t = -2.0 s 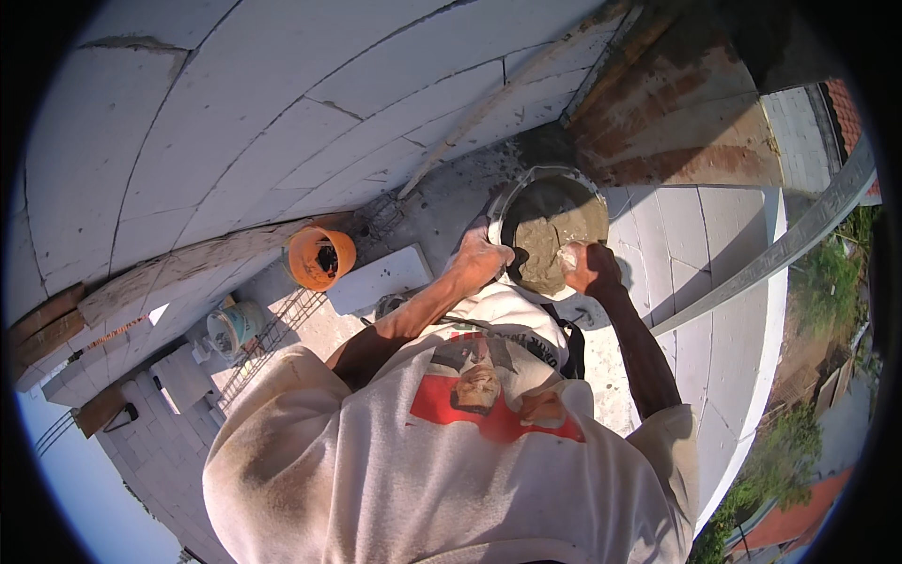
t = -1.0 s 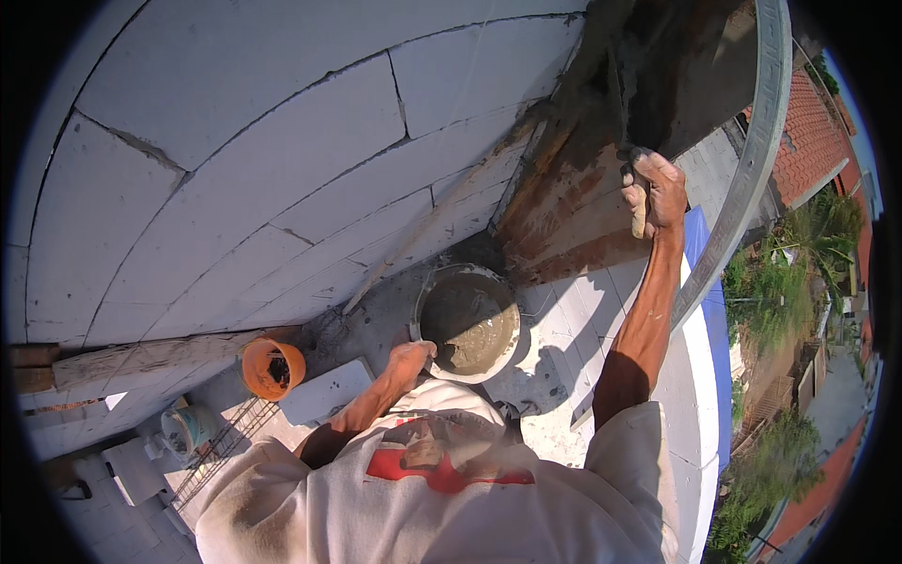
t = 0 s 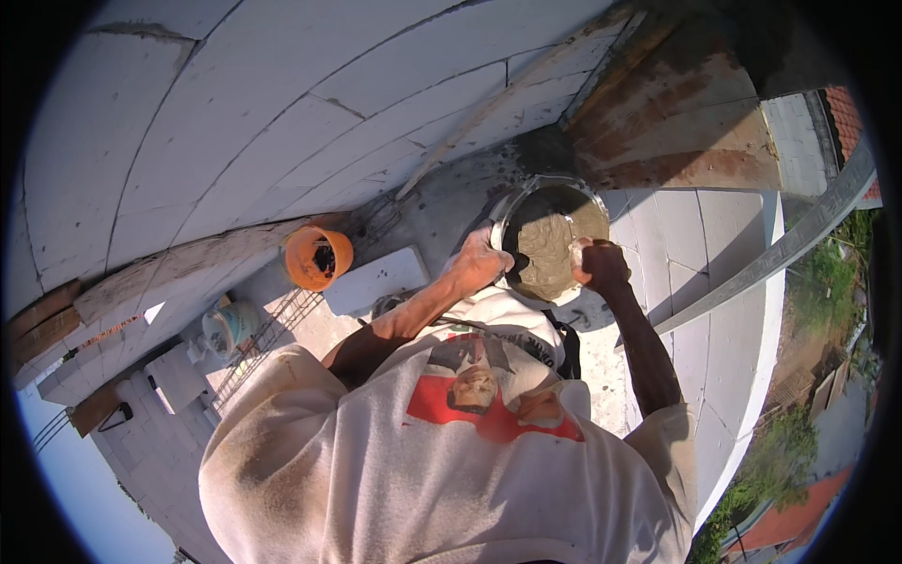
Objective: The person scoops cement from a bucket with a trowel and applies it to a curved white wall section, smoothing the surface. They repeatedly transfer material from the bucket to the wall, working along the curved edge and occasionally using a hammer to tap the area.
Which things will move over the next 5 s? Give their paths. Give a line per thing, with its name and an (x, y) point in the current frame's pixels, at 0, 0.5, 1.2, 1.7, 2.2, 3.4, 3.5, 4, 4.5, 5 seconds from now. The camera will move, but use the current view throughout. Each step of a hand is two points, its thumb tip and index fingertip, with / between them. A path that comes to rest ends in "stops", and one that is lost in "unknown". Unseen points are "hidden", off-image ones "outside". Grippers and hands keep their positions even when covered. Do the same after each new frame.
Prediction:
white cement bucket: (551, 240) (543, 227) (542, 220) (566, 224) (575, 228) (503, 195) (516, 196) (577, 195) (560, 185) (509, 166)
pointed trowel with wooden handle: (569, 241) (561, 251) (744, 72) (624, 248) (593, 256) (703, 84) (633, 151) (603, 228) (552, 237) (592, 181)
left hand: (510, 262)/(509, 251) (502, 251)/(498, 250) (499, 245)/(497, 250) (526, 222)/(527, 223) (539, 214)/(537, 207) (462, 199)/(458, 186) (470, 201)/(469, 187) (539, 185)/(545, 161) (514, 173)/(521, 148) (458, 174)/(461, 150)
right hand: (579, 260)/(583, 253) (575, 270)/(585, 264) (759, 90)/(744, 85) (635, 282)/(637, 276) (591, 281)/(599, 264) (711, 135)/(704, 124) (641, 198)/(651, 182) (597, 254)/(606, 244) (565, 239)/(575, 234) (630, 217)/(634, 213)

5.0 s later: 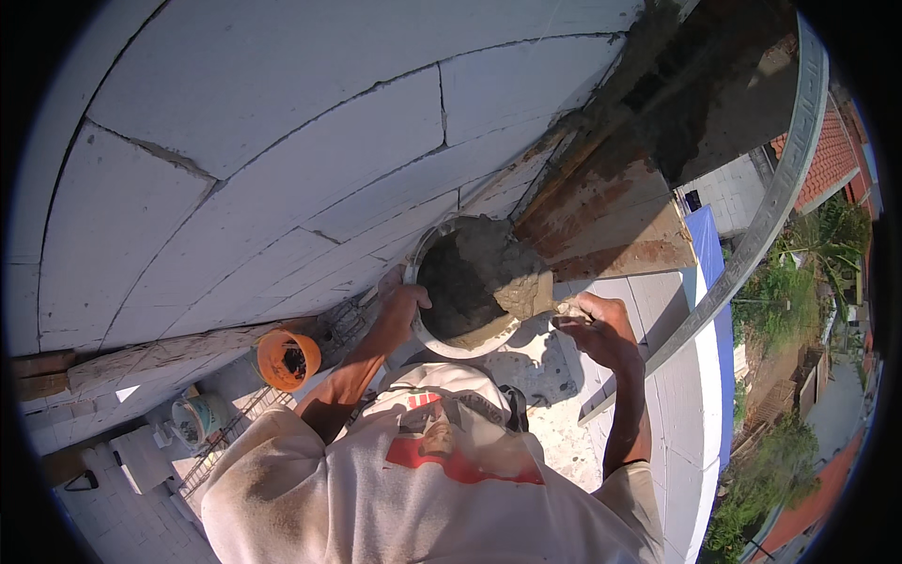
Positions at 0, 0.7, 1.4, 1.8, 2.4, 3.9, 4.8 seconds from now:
white cement bucket: (465, 288) (496, 302) (527, 307) (509, 297) (464, 298) (511, 292) (487, 303)
pointed trowel with wooden handle: (531, 298) (551, 300) (543, 330) (512, 333) (645, 180) (517, 328) (560, 277)
left hand: (423, 298)/(425, 276) (463, 305)/(457, 290) (493, 303)/(499, 277) (469, 297)/(471, 274) (425, 307)/(421, 290) (464, 292)/(468, 264) (451, 307)/(445, 300)
right hand: (562, 322)/(567, 317) (565, 331)/(573, 322) (540, 348)/(547, 344) (523, 350)/(534, 348) (671, 211)/(655, 211) (529, 348)/(540, 339) (573, 312)/(579, 302)

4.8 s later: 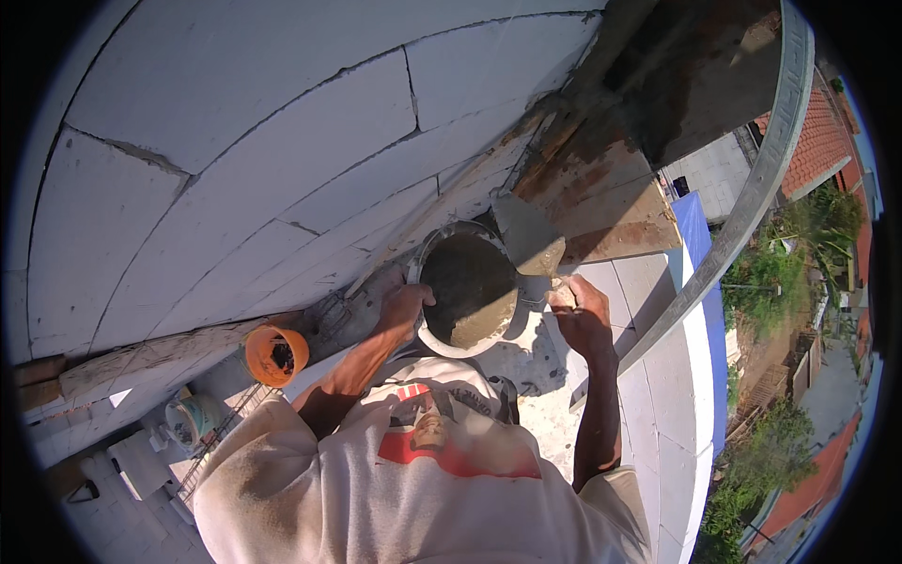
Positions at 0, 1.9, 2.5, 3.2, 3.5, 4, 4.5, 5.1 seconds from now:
white cement bucket: (467, 289) (459, 283) (508, 286) (481, 256) (450, 263) (463, 275) (512, 276) (521, 284)
pointed trowel with wooden handle: (540, 259) (529, 263) (525, 310) (485, 300) (574, 182) (516, 272) (533, 300) (504, 315)
left hand: (429, 294)/(424, 287) (421, 290)/(417, 273) (469, 287)/(469, 264) (429, 264)/(428, 239) (404, 273)/(403, 251) (427, 278)/(422, 260) (472, 273)/(470, 250) (471, 284)/(464, 261)
right hand: (554, 296)/(560, 285) (545, 298)/(547, 285) (523, 336)/(531, 333) (499, 322)/(512, 321) (616, 218)/(607, 218) (529, 310)/(534, 296) (535, 333)/(539, 315) (506, 337)/(516, 325)

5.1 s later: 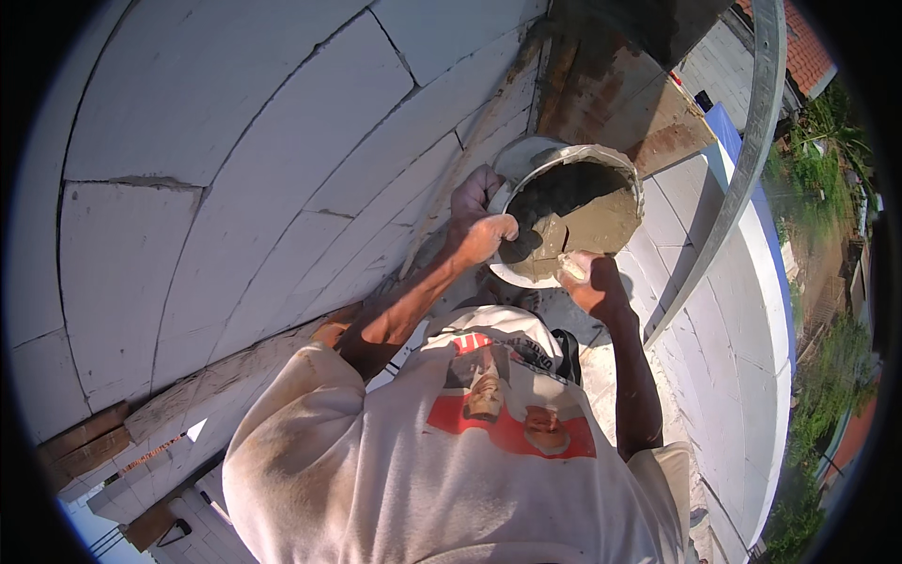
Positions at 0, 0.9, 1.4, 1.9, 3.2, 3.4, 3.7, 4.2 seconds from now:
white cement bucket: (564, 213) (508, 216) (537, 181) (539, 158) (526, 176) (505, 210) (487, 257) (490, 236)
pointed trowel with wooden handle: (557, 252) (584, 195) (652, 84) (633, 135) (575, 219) (568, 271) (563, 283) (557, 224)
left hand: (513, 224)/(500, 202) (460, 231)/(453, 207) (494, 189)/(487, 184) (504, 165)/(494, 157) (487, 193)/(477, 181) (480, 228)/(470, 217) (472, 272)/(462, 268) (474, 238)/(472, 237)
right hand: (563, 274)/(570, 261) (618, 223)/(626, 228) (669, 121)/(648, 114) (634, 170)/(643, 165) (579, 256)/(582, 254) (571, 293)/(575, 305) (565, 299)/(568, 304) (561, 234)/(563, 239)

